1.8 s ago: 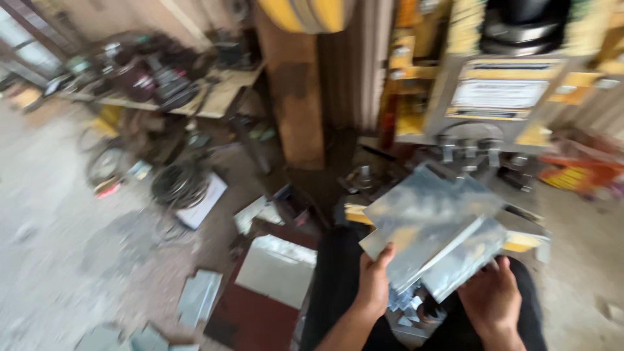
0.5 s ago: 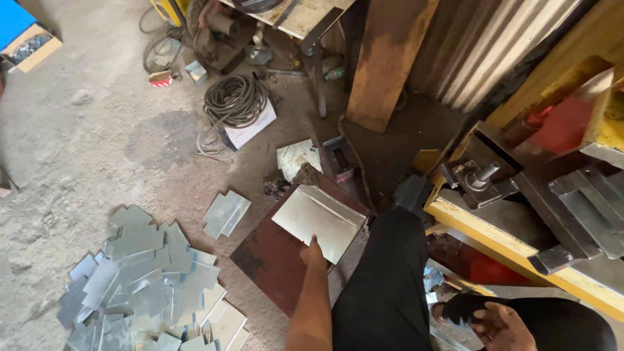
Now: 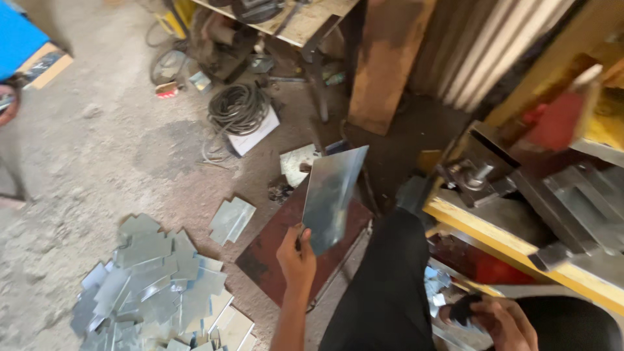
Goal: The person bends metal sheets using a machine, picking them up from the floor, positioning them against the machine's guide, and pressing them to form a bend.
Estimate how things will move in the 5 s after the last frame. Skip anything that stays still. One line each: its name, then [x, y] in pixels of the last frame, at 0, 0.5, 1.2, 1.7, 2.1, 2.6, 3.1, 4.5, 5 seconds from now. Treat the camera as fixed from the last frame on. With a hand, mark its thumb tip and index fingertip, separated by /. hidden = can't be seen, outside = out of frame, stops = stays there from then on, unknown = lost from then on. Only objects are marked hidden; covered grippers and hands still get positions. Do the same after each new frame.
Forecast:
galvanized metal sheet with a crease: [331, 198] [575, 310] outside [593, 332] [573, 311] [622, 296] [611, 285] [602, 286] [616, 293]
left hand: [305, 231]/[304, 231] [515, 264]/[499, 238] [555, 301]/[619, 302] [491, 327]/[505, 301] [506, 321]/[500, 291] [554, 303]/[531, 271] [550, 297]/[530, 269] stops
right hand: [495, 302]/[485, 298] outside/[567, 334] outside/[620, 304] outside/[554, 329] outside/[590, 334] outside outside outside outside

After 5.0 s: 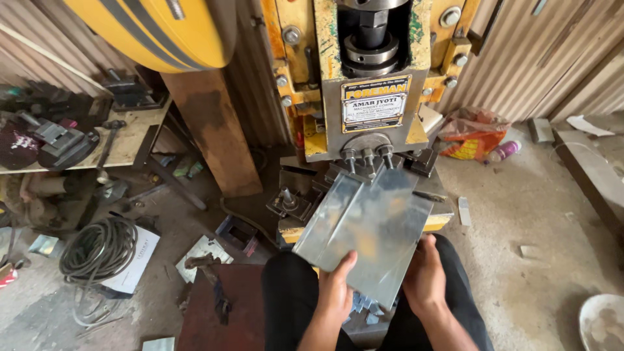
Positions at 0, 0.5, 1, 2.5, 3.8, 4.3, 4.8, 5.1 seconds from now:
galvanized metal sheet with a crease: [365, 234] [354, 287] [381, 264] [369, 262] [309, 273] outside hidden hidden
left hand: [351, 257]/[342, 243] [363, 317]/[356, 277] [382, 345]/[385, 332] [338, 293]/[340, 274] [275, 306]/[272, 289] outside [286, 232]/[271, 227] [291, 238]/[276, 229]
right hand: [423, 242]/[407, 233] [408, 297]/[413, 274] [410, 282]/[404, 278] [398, 287]/[397, 274] [398, 259]/[373, 259] [348, 276]/[342, 283] [482, 278]/[487, 272] [467, 277]/[476, 271]

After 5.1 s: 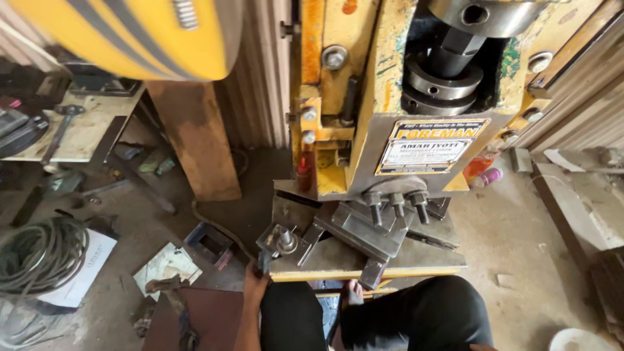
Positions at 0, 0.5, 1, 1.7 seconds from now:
right hand: [470, 336]/[478, 329] [452, 336]/[466, 325] [454, 341]/[468, 332] [461, 347]/[472, 333]

